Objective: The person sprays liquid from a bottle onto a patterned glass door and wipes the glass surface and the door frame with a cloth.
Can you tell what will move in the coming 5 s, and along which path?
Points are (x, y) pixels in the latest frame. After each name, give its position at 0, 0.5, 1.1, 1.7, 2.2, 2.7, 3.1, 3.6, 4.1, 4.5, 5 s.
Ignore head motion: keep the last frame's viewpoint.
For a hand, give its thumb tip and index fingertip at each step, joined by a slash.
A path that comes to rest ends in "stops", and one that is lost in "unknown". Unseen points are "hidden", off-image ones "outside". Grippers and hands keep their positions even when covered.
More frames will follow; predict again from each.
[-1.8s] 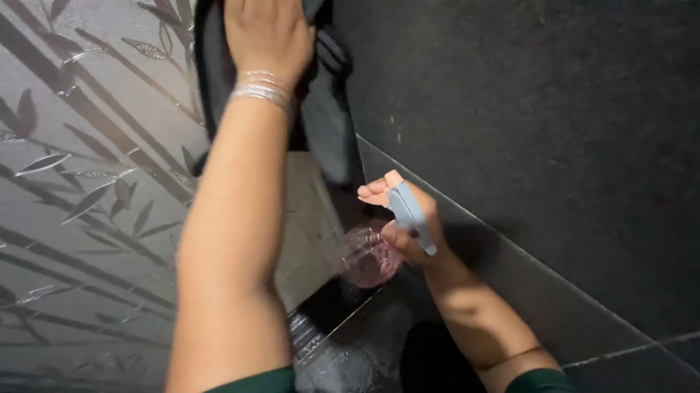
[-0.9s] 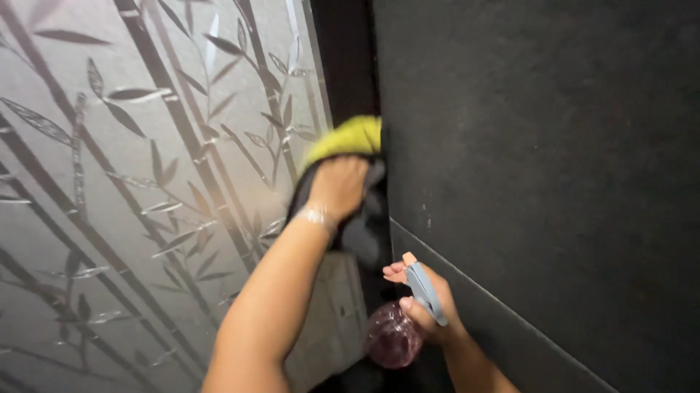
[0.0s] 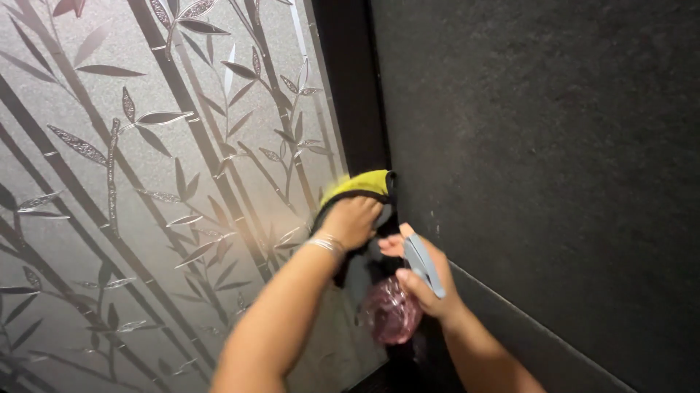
pink spray bottle with grey trigger head: (399, 295) (354, 229) (354, 232) (362, 234) (370, 220) (369, 215) (376, 221) (368, 231) (361, 231) (349, 249) (343, 251)
grey and yellow cloth: (355, 218) (309, 175) (210, 145) (284, 203) (322, 108) (262, 104) (337, 133) (320, 139) (166, 100) (276, 244) (195, 183)
left hand: (372, 225)/(373, 200) (345, 176)/(339, 163) (261, 112)/(207, 81) (307, 204)/(302, 169) (361, 106)/(344, 84) (311, 105)/(283, 64) (381, 162)/(372, 141) (341, 150)/(335, 131) (204, 69)/(128, 13) (306, 242)/(308, 208) (222, 170)/(190, 136)
right hand: (404, 273)/(399, 231) (342, 182)/(327, 159) (350, 187)/(341, 179) (361, 192)/(349, 182) (369, 181)/(358, 168) (369, 179)/(359, 165) (366, 189)/(357, 150) (359, 198)/(348, 169) (351, 199)/(342, 181) (337, 217)/(325, 196) (332, 226)/(319, 196)

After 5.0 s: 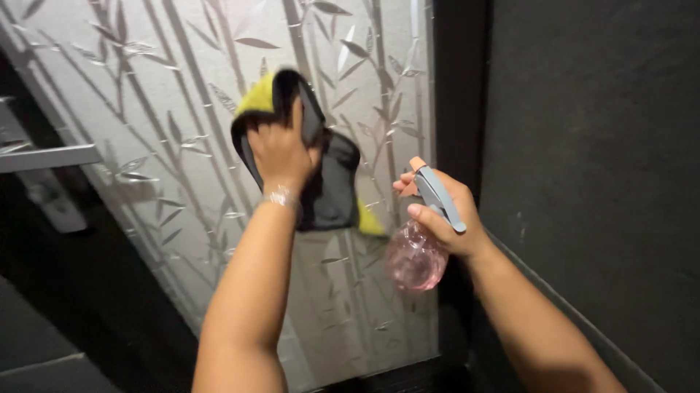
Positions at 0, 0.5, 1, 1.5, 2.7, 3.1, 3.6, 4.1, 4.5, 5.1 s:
pink spray bottle with grey trigger head: (421, 237) (368, 242) (363, 242) (367, 238) (308, 162) (308, 168) (316, 191) (317, 193) stops
grey and yellow cloth: (301, 153) (314, 203) (327, 263) (329, 272) (410, 94) (371, 56) (429, 173) (397, 191) (430, 131) (470, 216)
left hand: (323, 144)/(303, 111) (319, 149)/(311, 122) (368, 215)/(365, 175) (379, 223)/(378, 170) (307, 136)/(312, 109) (302, 144)/(309, 113) (323, 180)/(327, 139) (322, 182)/(326, 143) (327, 180)/(327, 140) (322, 184)/(323, 145)
right hand: (416, 211)/(407, 181) (363, 202)/(345, 170) (354, 179)/(339, 164) (345, 179)/(343, 155) (396, 105)/(419, 69) (351, 77)/(372, 40) (418, 177)/(436, 148) (393, 201)/(392, 176) (427, 148)/(438, 111) (448, 202)/(453, 188)

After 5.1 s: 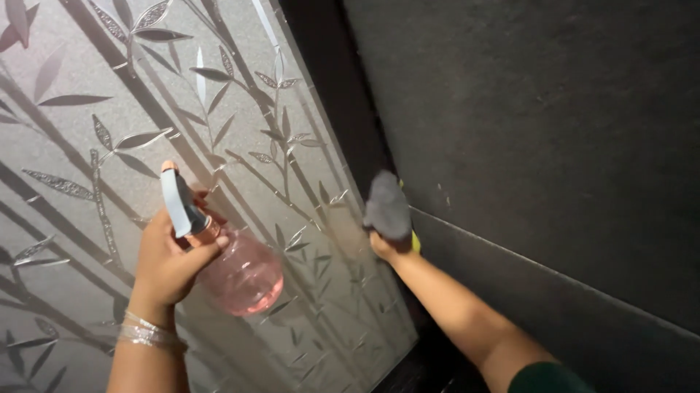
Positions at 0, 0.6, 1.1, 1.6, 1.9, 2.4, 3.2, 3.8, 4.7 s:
pink spray bottle with grey trigger head: (227, 253) (220, 247) (218, 316) outside outside outside outside outside outside
grey and yellow cloth: (389, 211) (253, 163) (316, 207) (174, 298) (121, 281) (74, 349) outside outside (96, 357)
left hand: (224, 242)/(208, 198) (215, 233)/(198, 194) (215, 298)/(194, 255) outside/(99, 357) outside outside outside outside outside
right hand: (365, 204)/(364, 190) (249, 185)/(232, 154) (306, 214)/(300, 179) (154, 319)/(122, 307) (121, 296)/(42, 293) (82, 373)/(4, 378) outside outside (103, 389)/(15, 381)

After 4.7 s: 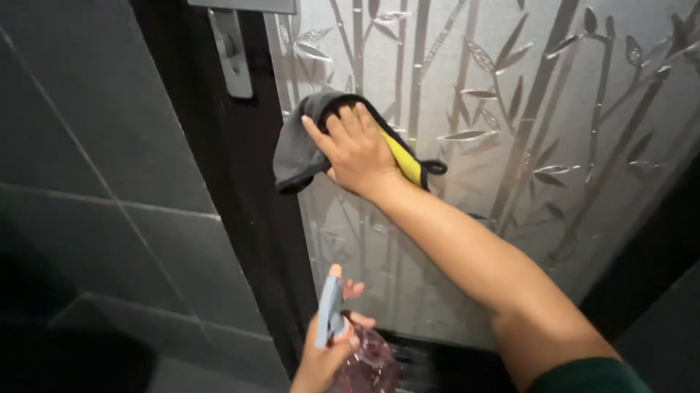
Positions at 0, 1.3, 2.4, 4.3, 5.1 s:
pink spray bottle with grey trigger head: (355, 347) (291, 273) (291, 280) (374, 276) (392, 272)
grey and yellow cloth: (341, 142) (314, 193) (396, 229) (466, 216) (503, 178)
left hand: (353, 341)/(341, 283) (296, 267)/(286, 219) (292, 267)/(273, 217) (379, 265)/(381, 204) (397, 265)/(404, 216)
right hand: (328, 167)/(306, 118) (309, 206)/(285, 175) (395, 230)/(377, 202) (464, 219)/(457, 186) (482, 194)/(479, 165)

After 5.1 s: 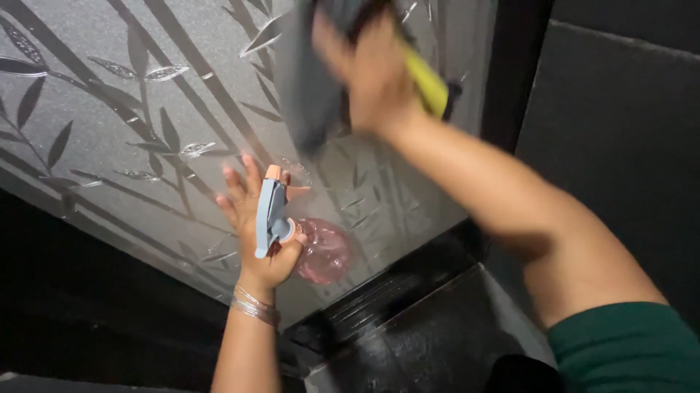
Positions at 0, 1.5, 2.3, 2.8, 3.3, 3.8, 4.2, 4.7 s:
pink spray bottle with grey trigger head: (308, 240) (313, 235) (310, 224) (307, 228) (317, 212) (341, 147) (367, 112) (384, 108)
grey and yellow cloth: (350, 66) outside outside (288, 79) (352, 14) outside outside outside
left hand: (308, 229)/(279, 172) (310, 229)/(285, 167) (299, 212)/(286, 159) (298, 216)/(296, 182) (302, 199)/(271, 149) (331, 126)/(320, 59) (355, 87)/outside (373, 82)/(356, 8)
right hand: (342, 97)/(318, 64) (225, 43)/outside (180, 8)/outside (299, 95)/(228, 59) (350, 19)/outside outside (425, 9)/outside outside

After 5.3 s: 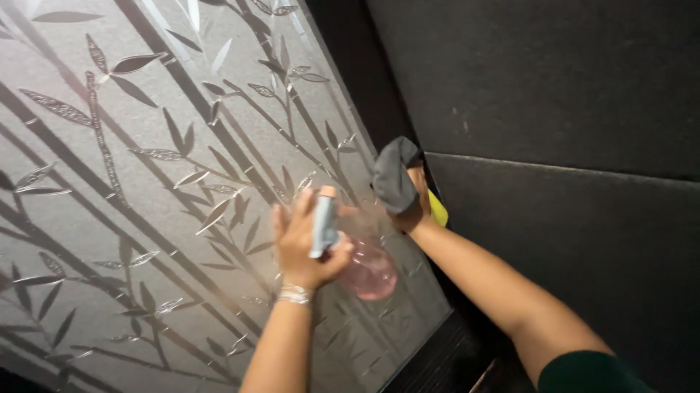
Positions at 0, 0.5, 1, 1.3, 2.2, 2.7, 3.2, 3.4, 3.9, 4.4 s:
pink spray bottle with grey trigger head: (354, 255) (371, 259) (374, 261) (375, 264) (380, 275) (355, 289) (317, 337) (308, 351) (271, 384) outside
grey and yellow cloth: (402, 180) (404, 173) (419, 222) (403, 195) (399, 224) (381, 236) (369, 279) (366, 284) (306, 285) (273, 272)
left hand: (343, 240)/(323, 202) (364, 245)/(344, 208) (369, 247)/(353, 206) (372, 247)/(354, 206) (381, 257)/(366, 210) (352, 275)/(344, 228) (315, 322)/(300, 269) (303, 337)/(287, 284) (257, 367)/(228, 318) (237, 386)/(203, 340)
right hand: (374, 189)/(370, 164) (386, 170)/(390, 148) (396, 203)/(396, 207) (388, 179)/(388, 169) (371, 238)/(375, 214) (345, 244)/(344, 216) (364, 275)/(344, 265) (354, 279)/(336, 268) (298, 292)/(279, 280) (270, 303)/(228, 290)

